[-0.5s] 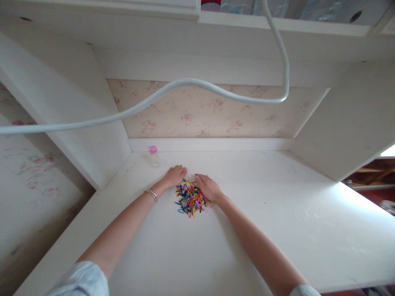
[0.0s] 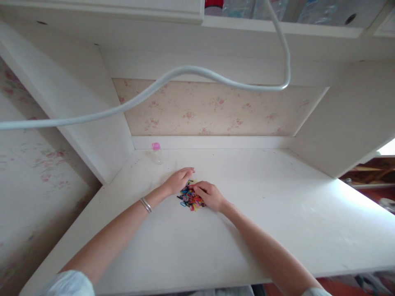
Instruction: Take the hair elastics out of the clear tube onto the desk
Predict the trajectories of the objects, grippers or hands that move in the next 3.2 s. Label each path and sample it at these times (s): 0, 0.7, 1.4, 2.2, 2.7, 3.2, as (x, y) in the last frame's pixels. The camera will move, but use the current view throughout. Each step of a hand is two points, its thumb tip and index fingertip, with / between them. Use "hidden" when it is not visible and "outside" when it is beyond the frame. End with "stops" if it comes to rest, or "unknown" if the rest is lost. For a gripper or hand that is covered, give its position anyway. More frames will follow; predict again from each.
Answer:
clear tube with pink cap: (157, 153) (157, 153) (157, 153) (157, 152) (160, 162) (156, 176)
left hand: (191, 171)/(195, 172) (199, 194)/(203, 190) (193, 195)/(200, 188) (166, 153)/(156, 149) (169, 165)/(163, 163) (167, 181)/(157, 172)
right hand: (196, 187)/(192, 191) (203, 197)/(198, 192) (202, 198)/(195, 192) (215, 191)/(212, 189) (213, 195)/(209, 191) (197, 216)/(199, 194)

